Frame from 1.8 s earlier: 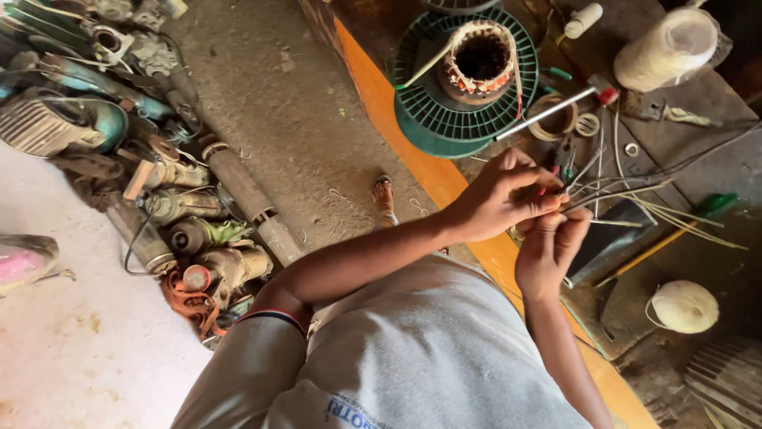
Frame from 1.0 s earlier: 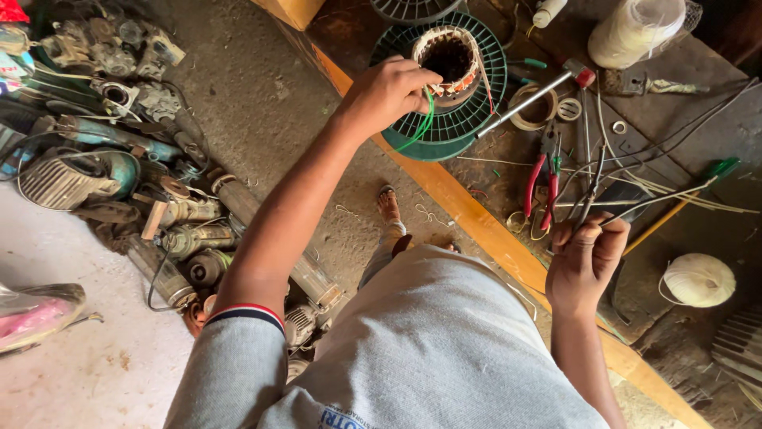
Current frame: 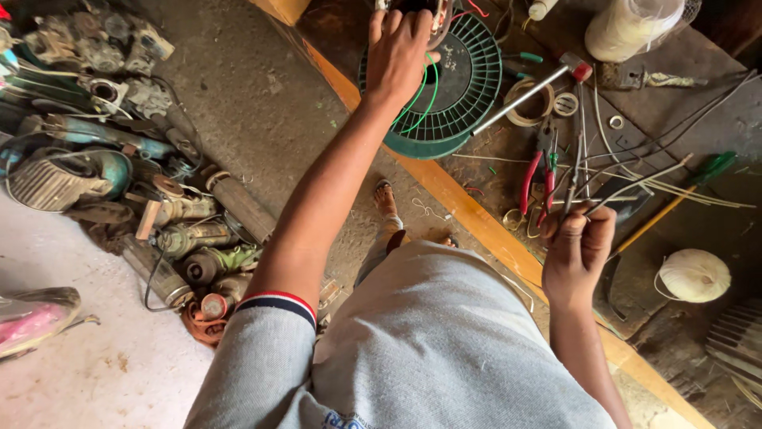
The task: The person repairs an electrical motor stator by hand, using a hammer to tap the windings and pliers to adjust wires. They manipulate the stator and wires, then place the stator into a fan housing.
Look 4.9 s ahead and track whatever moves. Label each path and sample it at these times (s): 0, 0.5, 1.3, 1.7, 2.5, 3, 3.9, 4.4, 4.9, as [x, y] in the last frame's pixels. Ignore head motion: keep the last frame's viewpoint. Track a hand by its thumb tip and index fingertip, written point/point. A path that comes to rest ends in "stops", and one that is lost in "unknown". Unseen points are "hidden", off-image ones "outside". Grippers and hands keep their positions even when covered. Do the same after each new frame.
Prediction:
motor stator with green and red leads: [411, 14] [428, 29] [408, 25] [430, 45] stops
long grey electrical cable: [652, 150] [652, 150] [652, 142] [634, 147] [674, 162] [681, 163] [676, 170] [676, 174] [639, 184]
left hand: [436, 47]/[430, 3] [419, 61]/[446, 46] [396, 72]/[421, 42] [485, 195]/[495, 181] [502, 125]/[510, 138] [505, 130]/[513, 142] [505, 134]/[513, 143] [505, 137]/[512, 146] [557, 166]/[550, 173]
right hand: [576, 215]/[575, 217] [556, 213]/[558, 213] [542, 220]/[542, 220] [500, 204]/[501, 200] [581, 145]/[581, 131] [560, 102]/[556, 86] [532, 78]/[528, 64] [538, 86]/[535, 66] [595, 186]/[600, 180]

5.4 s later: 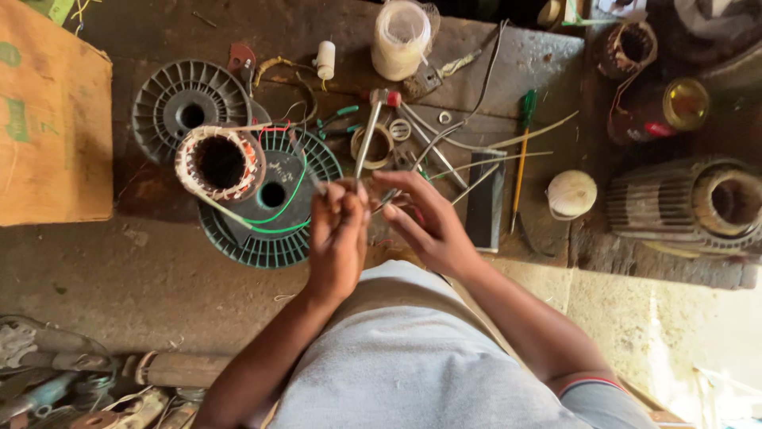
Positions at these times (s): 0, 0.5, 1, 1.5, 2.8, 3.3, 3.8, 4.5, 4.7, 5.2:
motor stator with green and red leads: [220, 164] [220, 164] [220, 164] [220, 164] [220, 164] [278, 186] [554, 67] [469, 89] hidden hidden
long grey electrical cable: [446, 131] [454, 129] [439, 166] [450, 78] [432, 125] stops
grey spool of red wire: [192, 114] [192, 114] [192, 114] [192, 114] [192, 114] [192, 114] [192, 114] [192, 114] [192, 114] outside
left hand: [355, 201]/[347, 208] [372, 226]/[360, 238] [368, 288]/[364, 302] [397, 180]/[389, 180] [230, 323]/[231, 312] [238, 317]/[241, 308] [256, 334]/[257, 325] [196, 297]/[199, 287] [156, 218]/[175, 213] outside
right hand: [392, 212]/[382, 188] outside outside outside [276, 240]/[239, 225] [299, 235]/[288, 209] [534, 90]/[539, 72] [347, 238]/[344, 251] [307, 253]/[301, 276] [284, 258]/[279, 247]

